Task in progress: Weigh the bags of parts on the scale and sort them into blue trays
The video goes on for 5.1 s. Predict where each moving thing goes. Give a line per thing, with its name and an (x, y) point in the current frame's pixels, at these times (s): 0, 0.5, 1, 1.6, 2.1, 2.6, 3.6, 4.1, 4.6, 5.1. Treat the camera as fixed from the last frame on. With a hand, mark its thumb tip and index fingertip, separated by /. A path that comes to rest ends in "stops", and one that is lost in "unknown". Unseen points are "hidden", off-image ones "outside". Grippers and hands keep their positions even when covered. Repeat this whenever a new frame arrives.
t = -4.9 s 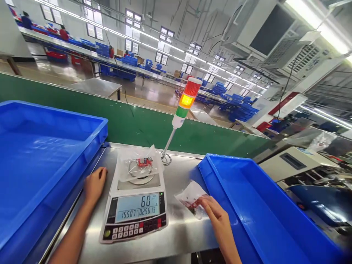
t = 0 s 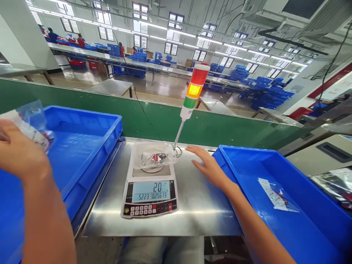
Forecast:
clear bag of red and black parts: (155, 158) (155, 158) (155, 158) (146, 159) hidden hidden hidden hidden hidden hidden
clear bag of red and black parts: (278, 195) hidden hidden (220, 154) (155, 161) (155, 161) (155, 161) (145, 147) (54, 179) (54, 179)
clear bag of red and black parts: hidden (299, 203) (299, 203) (299, 203) (299, 203) (299, 203) (265, 180) (193, 162) (153, 159) (153, 159)

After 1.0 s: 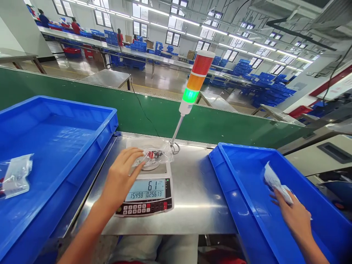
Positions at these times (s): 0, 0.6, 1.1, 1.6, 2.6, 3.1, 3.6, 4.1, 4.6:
clear bag of red and black parts: (154, 156) (140, 157) hidden hidden hidden hidden hidden hidden hidden
clear bag of red and black parts: hidden (220, 153) (150, 158) (150, 158) (150, 158) (138, 144) (28, 180) stops
clear bag of red and black parts: (299, 206) (299, 206) (299, 206) (299, 206) (263, 180) (190, 162) (148, 155) stops
clear bag of red and black parts: hidden hidden hidden hidden hidden (281, 199) (281, 199) (281, 199) (262, 180)
left hand: (143, 162)/(145, 156) (162, 146)/(165, 145) unknown

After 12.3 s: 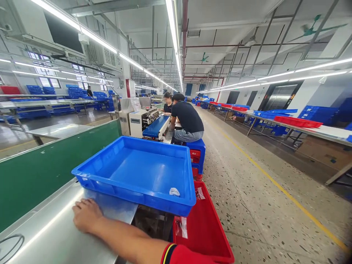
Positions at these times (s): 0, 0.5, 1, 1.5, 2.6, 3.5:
right hand: (72, 218)/(73, 210) (74, 218)/(72, 211) (82, 218)/(74, 217) (87, 217)/(83, 212) (84, 217)/(76, 215) (84, 220)/(82, 216)

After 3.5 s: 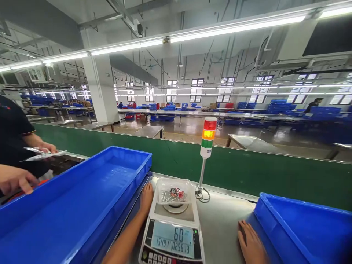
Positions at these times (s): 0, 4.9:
left hand: (153, 189)/(153, 184) (165, 188)/(165, 191)
right hand: (240, 233)/(237, 223) (328, 263)/(316, 250)

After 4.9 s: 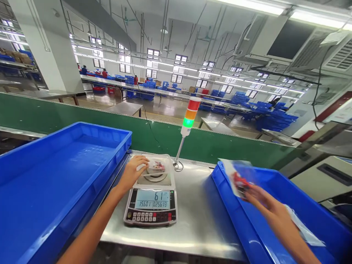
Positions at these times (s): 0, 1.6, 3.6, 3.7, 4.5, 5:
clear bag of red and black parts: (239, 178) (153, 170) (48, 200) stops
clear bag of red and black parts: (304, 229) (270, 213) (154, 169) (155, 170) (134, 152) (46, 205)
clear bag of red and black parts: hidden hidden (286, 213) (292, 212) (179, 163) (155, 169)
left hand: (148, 163)/(148, 165) (144, 175)/(147, 173) (142, 176)/(143, 174) (142, 176)/(144, 174) (124, 135)/(124, 134) (97, 165)/(100, 161)
right hand: (247, 193)/(242, 188) (280, 216)/(276, 216) (281, 213)/(288, 212) (287, 212)/(287, 210) (179, 165)/(176, 161) (194, 170)/(190, 168)

